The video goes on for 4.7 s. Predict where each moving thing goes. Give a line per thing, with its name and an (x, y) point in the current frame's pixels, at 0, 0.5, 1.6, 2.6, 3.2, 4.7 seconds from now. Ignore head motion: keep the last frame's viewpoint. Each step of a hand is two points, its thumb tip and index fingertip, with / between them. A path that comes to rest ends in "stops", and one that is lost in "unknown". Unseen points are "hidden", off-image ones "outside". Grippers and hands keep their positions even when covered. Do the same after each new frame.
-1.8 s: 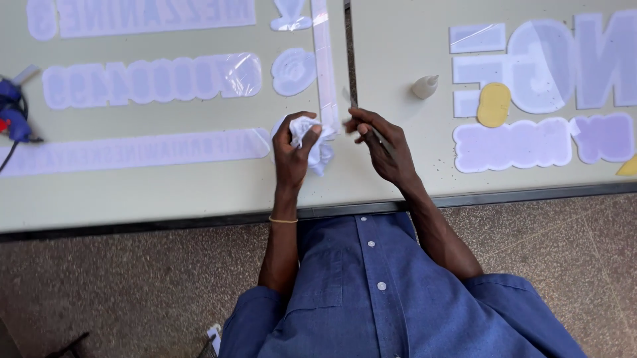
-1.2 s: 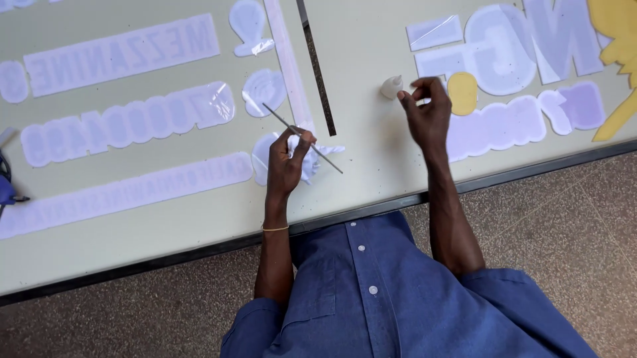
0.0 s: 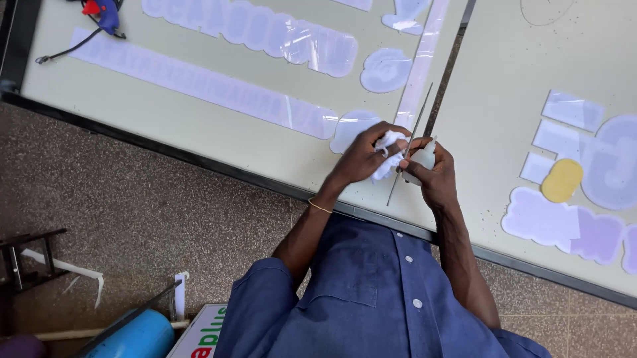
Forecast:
crumpled white cloth: (389, 154) (274, 90) stops
thin metal rod: (410, 144) (382, 130) (310, 128) stops
small white glue bottle: (421, 161) (389, 150) (373, 107) (405, 190) (484, 236) (629, 256)
small green tape roll: hidden (242, 75) outside hidden hidden hidden
left hand: (403, 141)/(409, 128) (279, 96)/(230, 70) (287, 122)/(270, 102) (284, 115)/(269, 97) (479, 229)/(484, 222) (569, 207)/(588, 162)
right hand: (399, 159)/(410, 147) (372, 154)/(378, 144) (354, 104)/(363, 83) (390, 191)/(393, 175) (473, 228)/(487, 221) (606, 248)/(614, 240)

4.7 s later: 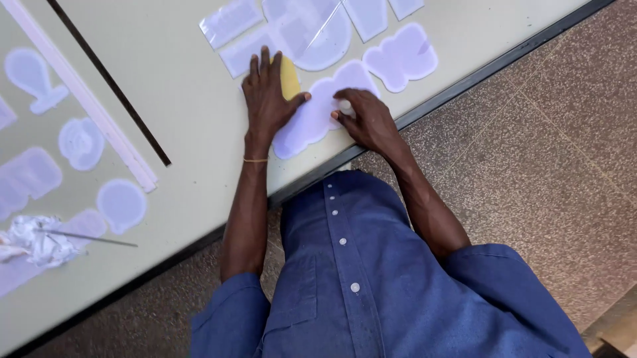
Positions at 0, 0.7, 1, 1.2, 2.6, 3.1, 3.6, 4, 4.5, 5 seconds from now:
small white glue bottle: (345, 107) (331, 84) (332, 84) (347, 81) (314, 118) (305, 103) (322, 99) (321, 100) (342, 99) (327, 102)
yellow oval cutout: (287, 78) (285, 86) (287, 88) (287, 90) (265, 76) (256, 69) (278, 87) (298, 102) (307, 99) (302, 104)
left hand: (309, 94)/(277, 52) (290, 92)/(287, 71) (289, 96)/(293, 75) (286, 97)/(294, 77) (268, 76)/(265, 62) (256, 69)/(259, 50) (287, 86)/(289, 64) (305, 101)/(294, 68) (295, 123)/(294, 105) (285, 116)/(282, 102)
right hand: (334, 114)/(337, 99) (323, 94)/(329, 77) (327, 90)/(329, 78) (340, 86)/(340, 71) (302, 127)/(298, 113) (300, 113)/(295, 96) (305, 104)/(305, 82) (306, 100)/(307, 88) (323, 92)/(327, 86) (310, 104)/(315, 93)

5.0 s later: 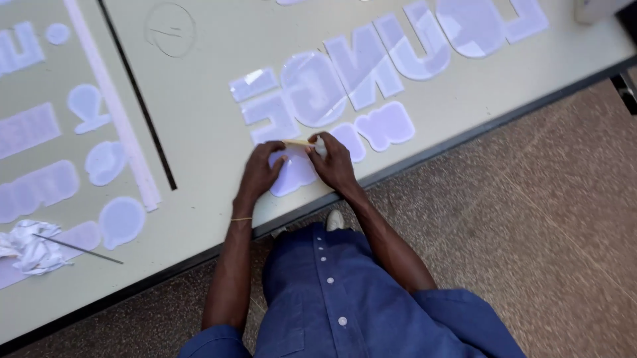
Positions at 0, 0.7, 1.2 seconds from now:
small white glue bottle: (320, 148) (304, 164) (154, 235)
yellow oval cutout: (298, 143) (269, 168) (233, 191)
left hand: (285, 158)/(284, 147) (198, 209)/(197, 202) (78, 255)/(50, 249)
right hand: (306, 148)/(312, 141) (287, 165)/(289, 151) (147, 246)/(143, 237)

